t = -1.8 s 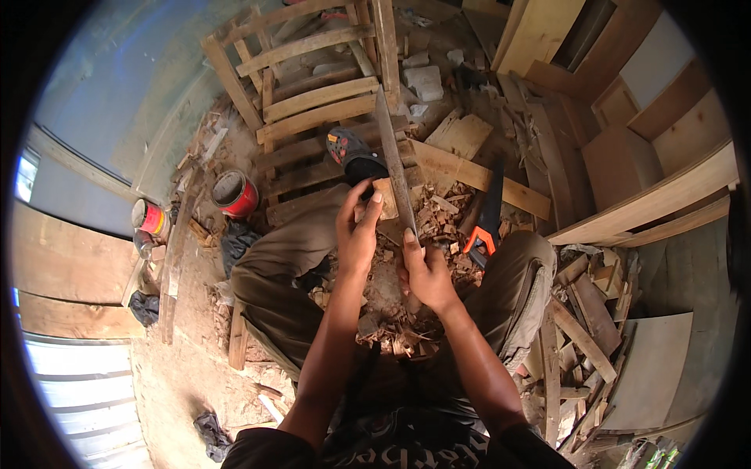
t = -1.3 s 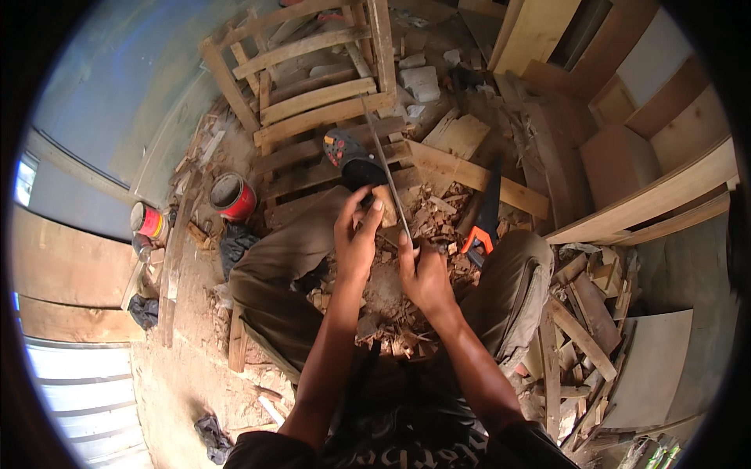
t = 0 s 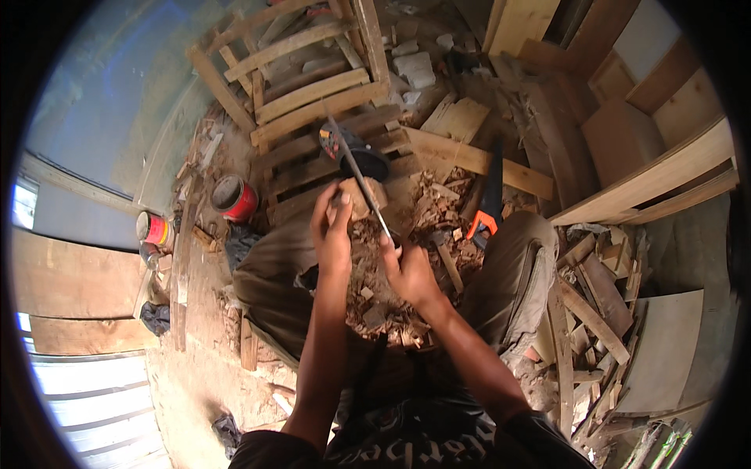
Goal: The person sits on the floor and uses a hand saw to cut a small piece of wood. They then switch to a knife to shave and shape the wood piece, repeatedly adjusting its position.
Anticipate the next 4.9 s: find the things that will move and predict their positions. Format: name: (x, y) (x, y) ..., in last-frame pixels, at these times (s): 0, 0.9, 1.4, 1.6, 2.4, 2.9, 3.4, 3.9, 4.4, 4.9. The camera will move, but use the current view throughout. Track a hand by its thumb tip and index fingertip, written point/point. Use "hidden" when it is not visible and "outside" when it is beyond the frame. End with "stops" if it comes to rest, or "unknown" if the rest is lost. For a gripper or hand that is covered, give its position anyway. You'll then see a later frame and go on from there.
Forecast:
machete with wooden handle: (360, 179) (383, 133) (368, 182) (385, 164) (390, 132) (378, 169) (382, 166) (367, 176) (424, 129) (367, 169)
small wood block: (361, 197) (365, 194) (365, 200) (356, 196) (373, 192) (372, 189) (372, 185) (368, 196) (371, 179) (363, 188)
left hand: (342, 194)/(338, 182) (346, 191)/(341, 182) (346, 196)/(341, 180) (332, 194)/(328, 180) (361, 192)/(354, 178) (365, 187)/(359, 176) (365, 184)/(357, 169) (358, 193)/(351, 179) (359, 178)/(350, 169) (355, 187)/(348, 175)
right hand: (382, 237)/(387, 245) (395, 220)/(389, 235) (396, 234)/(397, 258) (398, 235)/(398, 257) (407, 242)/(403, 252) (403, 220)/(400, 261) (399, 229)/(401, 247) (396, 236)/(398, 258) (428, 225)/(412, 250) (396, 219)/(395, 259)

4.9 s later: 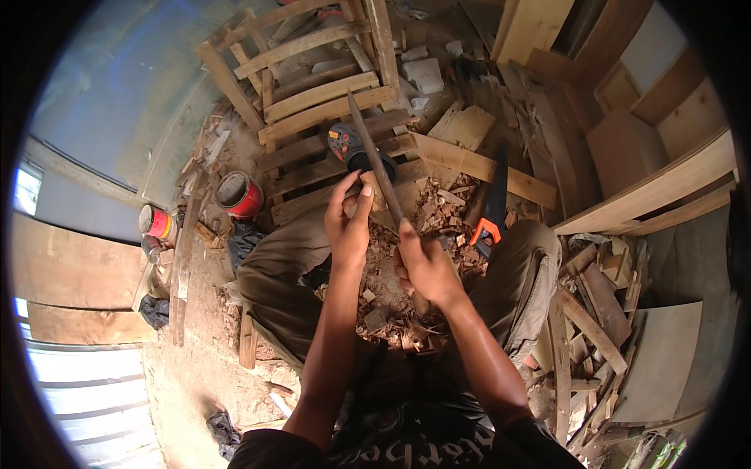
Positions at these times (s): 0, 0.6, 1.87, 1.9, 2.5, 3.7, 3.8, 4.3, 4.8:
machete with wooden handle: (379, 171) (394, 174) (403, 125) (422, 127) (461, 125) (423, 187) (374, 188) (376, 185) (435, 142)
left hand: (366, 189)/(359, 177) (368, 187)/(361, 174) (362, 199)/(356, 186) (362, 199)/(355, 186) (356, 196)/(349, 184) (361, 185)/(351, 175) (354, 195)/(346, 184) (353, 193)/(344, 182) (345, 198)/(337, 186)
right hand: (406, 222)/(403, 262) (413, 230)/(408, 261) (424, 232)/(414, 262) (436, 226)/(418, 259) (444, 227)/(416, 249) (417, 238)/(403, 253) (394, 239)/(399, 266) (396, 240)/(396, 268) (392, 201)/(404, 215)

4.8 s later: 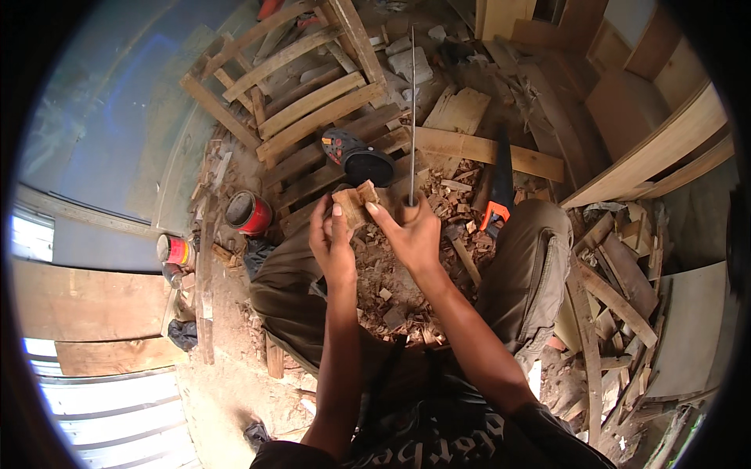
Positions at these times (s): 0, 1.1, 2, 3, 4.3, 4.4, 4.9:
machete with wooden handle: (413, 135) (372, 165) (385, 121) (371, 155) (370, 160) (373, 159) (376, 173)
small wood block: (357, 204) (350, 224) (378, 175) (372, 180) (368, 181) (370, 181) (370, 189)
left hand: (333, 206)/(327, 195) (329, 225)/(327, 209) (380, 182)/(361, 154) (380, 198)/(356, 161) (368, 188)/(359, 178) (369, 188)/(363, 181) (367, 197)/(363, 191)
right hand: (379, 201)/(395, 213) (365, 225)/(375, 236) (395, 230)/(399, 195) (392, 215)/(400, 216) (391, 223)/(397, 229) (391, 225)/(399, 230) (394, 228)/(403, 232)

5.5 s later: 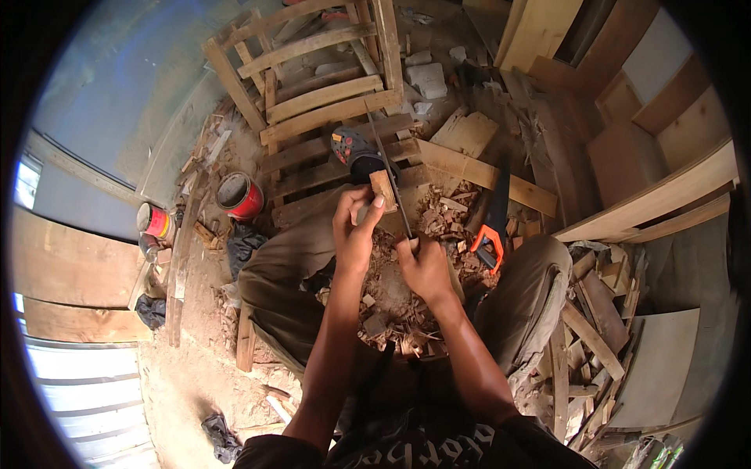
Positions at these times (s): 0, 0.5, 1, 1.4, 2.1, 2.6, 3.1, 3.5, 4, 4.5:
machete with wooden handle: (392, 182) (391, 178) (401, 177) (442, 144) (384, 183) (392, 189) (389, 190) (429, 185) (400, 194) (396, 202)
right hand: (400, 241)/(406, 254) (400, 239)/(406, 249) (403, 237)/(400, 258) (410, 241)/(411, 240) (396, 255)/(398, 261) (401, 256)/(405, 262) (403, 254)/(406, 262) (414, 246)/(413, 253) (400, 255)/(405, 263) (399, 257)/(404, 262)

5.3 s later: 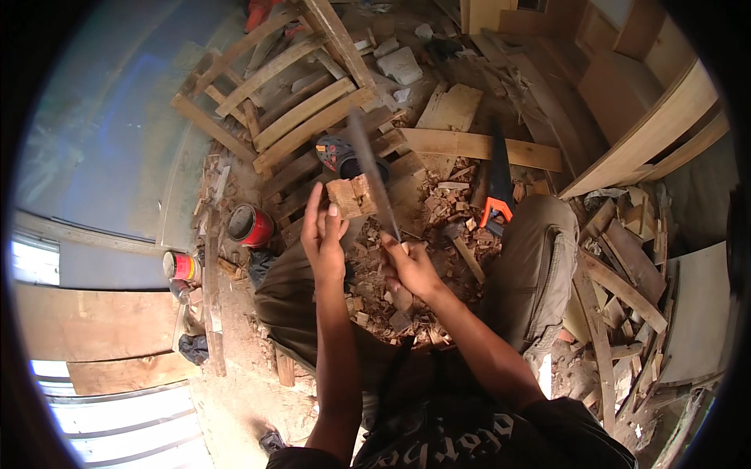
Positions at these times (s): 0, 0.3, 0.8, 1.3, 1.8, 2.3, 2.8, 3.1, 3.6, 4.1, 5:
machete with wooden handle: (377, 188) (387, 161) (413, 142) (403, 169) (356, 199) (352, 199) (353, 205) (375, 191) (365, 202) (356, 198) (408, 176)
small wood block: (352, 197) (361, 210) (377, 225) (351, 215) (359, 214) (354, 209) (356, 216) (349, 213) (341, 213) (337, 216) (357, 210)
left hand: (330, 206)/(316, 187) (350, 222)/(341, 195) (376, 233)/(366, 205) (333, 224)/(325, 200) (344, 224)/(333, 201) (340, 217)/(328, 195) (343, 225)/(331, 203) (333, 221)/(322, 197) (331, 220)/(321, 198) (331, 225)/(325, 205) (318, 220)/(334, 205)
right hand: (382, 240)/(387, 261) (365, 201)/(383, 210) (391, 198)/(400, 205) (403, 205)/(411, 225) (385, 245)/(389, 260) (383, 244)/(391, 250) (383, 250)/(389, 265) (401, 230)/(385, 272) (394, 238)/(387, 280) (383, 223)/(377, 272) (393, 234)/(404, 238)

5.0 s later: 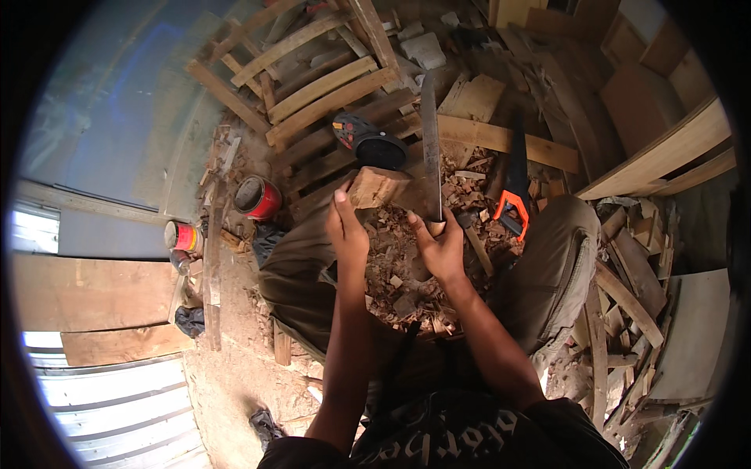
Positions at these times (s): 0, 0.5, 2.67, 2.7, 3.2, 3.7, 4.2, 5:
machete with wooden handle: (432, 158) (423, 155) (400, 172) (404, 169) (411, 168) (378, 185) (371, 185) hidden
small wood block: (378, 188) (398, 194) (393, 179) (393, 179) (393, 179) (367, 188) (369, 185) (345, 207)
left hand: (335, 194)/(352, 180) (369, 184)/(386, 178) (303, 68)/(301, 43) (309, 21)/outside (441, 25)/outside (382, 86)/(375, 46) (380, 93)/(382, 54) (368, 120)/(371, 83)
right hand: (411, 216)/(421, 221) (410, 222)/(418, 199) (418, 241)/(431, 217) (422, 239)/(432, 217) (427, 232)/(434, 210) (402, 252)/(409, 226) (402, 249)/(412, 224) (389, 250)/(397, 229)

